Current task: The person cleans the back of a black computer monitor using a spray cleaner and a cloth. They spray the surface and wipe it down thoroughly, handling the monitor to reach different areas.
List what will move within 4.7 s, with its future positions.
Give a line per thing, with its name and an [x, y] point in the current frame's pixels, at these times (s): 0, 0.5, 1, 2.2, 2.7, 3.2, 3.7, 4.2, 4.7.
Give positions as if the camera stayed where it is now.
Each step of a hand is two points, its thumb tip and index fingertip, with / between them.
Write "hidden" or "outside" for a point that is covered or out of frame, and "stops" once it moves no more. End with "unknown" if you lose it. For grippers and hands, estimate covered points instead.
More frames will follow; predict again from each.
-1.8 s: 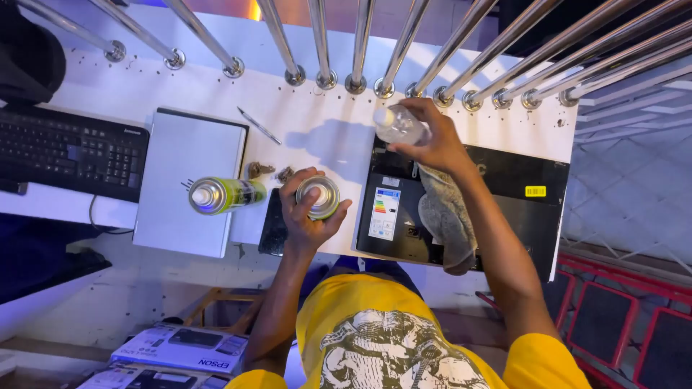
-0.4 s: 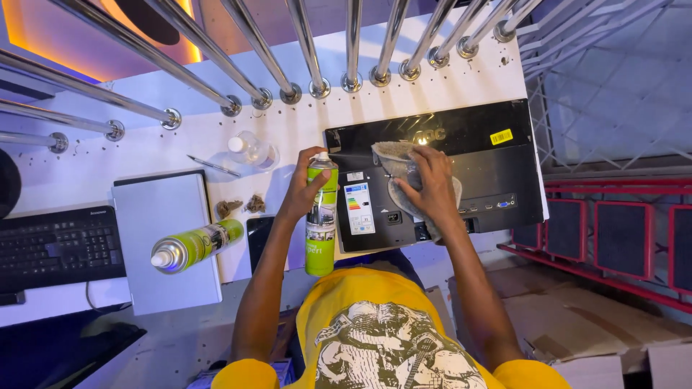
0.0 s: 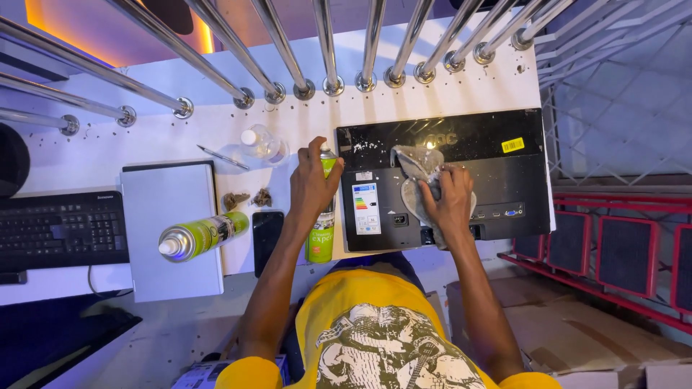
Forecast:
green spray can: [322, 207] [322, 210] [293, 189] [292, 202] stops
grey cloth: [425, 184] [437, 195] [424, 131] [383, 123] [382, 120] [379, 125] [373, 125] [370, 120] [373, 129]
left hand: [339, 161]/[323, 140] [347, 165]/[333, 142] [315, 185]/[277, 174] [390, 210]/[344, 198] [390, 209]/[344, 197] [391, 209]/[347, 195] stops
right hand: [420, 183]/[439, 182] [451, 180]/[467, 187] [416, 98]/[417, 95] [347, 139]/[347, 135] [359, 140]/[361, 136] [350, 151]/[348, 151] [339, 149]/[340, 150] [342, 137]/[343, 137] [344, 153]/[341, 151]

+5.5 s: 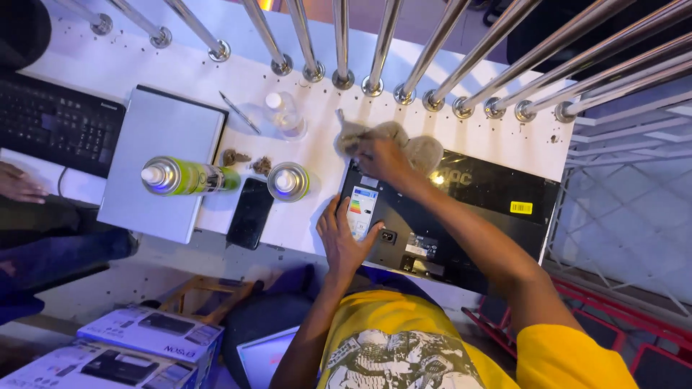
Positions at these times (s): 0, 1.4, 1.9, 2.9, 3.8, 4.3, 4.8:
grey cloth: [394, 146] [409, 128] [411, 135] [412, 141] [420, 150] stops
right hand: [354, 157]/[351, 156] [388, 113]/[393, 106] [364, 151]/[366, 148] [363, 142]/[368, 145] [372, 142]/[375, 138] [357, 162]/[360, 161] [365, 136]/[368, 135]

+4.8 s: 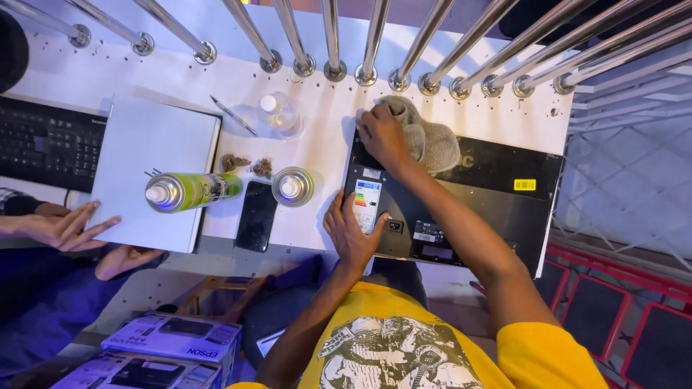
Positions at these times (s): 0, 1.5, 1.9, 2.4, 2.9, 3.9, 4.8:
right hand: [362, 127]/[365, 126] [351, 160]/[351, 157] [349, 159]/[352, 158] [355, 145]/[359, 144] [354, 151]/[357, 150] [350, 156]/[353, 154] [361, 152]/[364, 153]

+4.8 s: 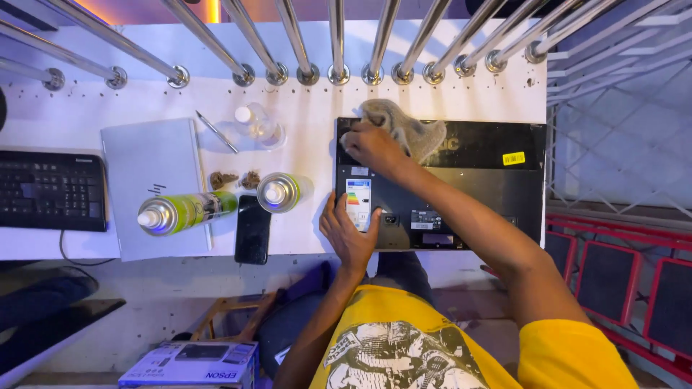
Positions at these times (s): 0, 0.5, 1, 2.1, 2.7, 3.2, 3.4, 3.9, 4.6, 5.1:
grey cloth: [402, 131] [403, 127] [403, 128] [404, 129] [423, 123] [394, 143] [391, 145] [396, 130] [398, 136] [394, 125]
right hand: [348, 150]/[351, 151] [342, 144]/[348, 144] [342, 143]/[346, 143] [349, 138]/[353, 139] [419, 124]/[420, 117] [347, 149]/[348, 148] [340, 167]/[343, 165] [350, 134]/[348, 137] [346, 136]/[351, 128] [341, 112]/[341, 111]

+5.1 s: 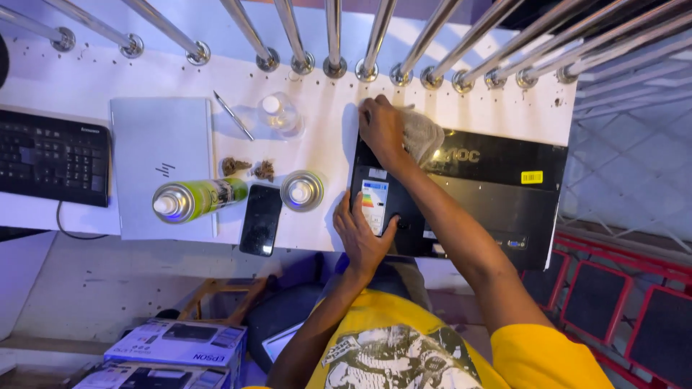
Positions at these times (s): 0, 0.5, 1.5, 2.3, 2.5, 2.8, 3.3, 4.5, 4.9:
grey cloth: [415, 133] [413, 143] [419, 144] [401, 131] [406, 136] [423, 147] [499, 124] [401, 116] [400, 118]
right hand: [363, 114]/[363, 113] [363, 140]/[364, 137] [365, 148]/[364, 151] [371, 110]/[374, 92] [380, 138]/[389, 119] [413, 139]/[413, 136] [531, 112]/[548, 115] [356, 144]/[358, 142] [364, 129]/[365, 129]

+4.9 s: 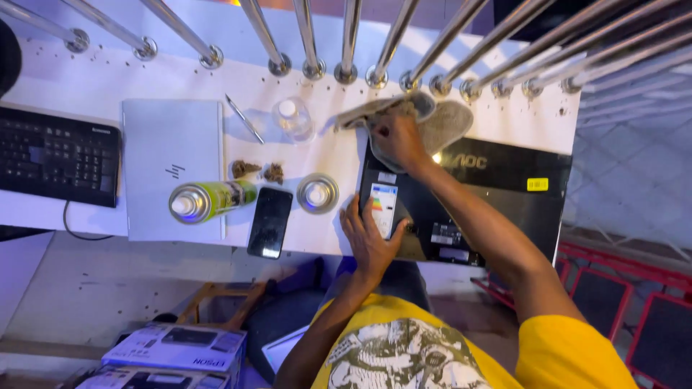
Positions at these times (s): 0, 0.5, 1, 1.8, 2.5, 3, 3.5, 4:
right hand: [375, 136]/[376, 136] [381, 128]/[382, 134] [383, 131]/[387, 136] [378, 143]/[381, 147] [369, 160]/[375, 156] [368, 152]/[374, 151] [371, 165]/[376, 151] [370, 169]/[375, 158]

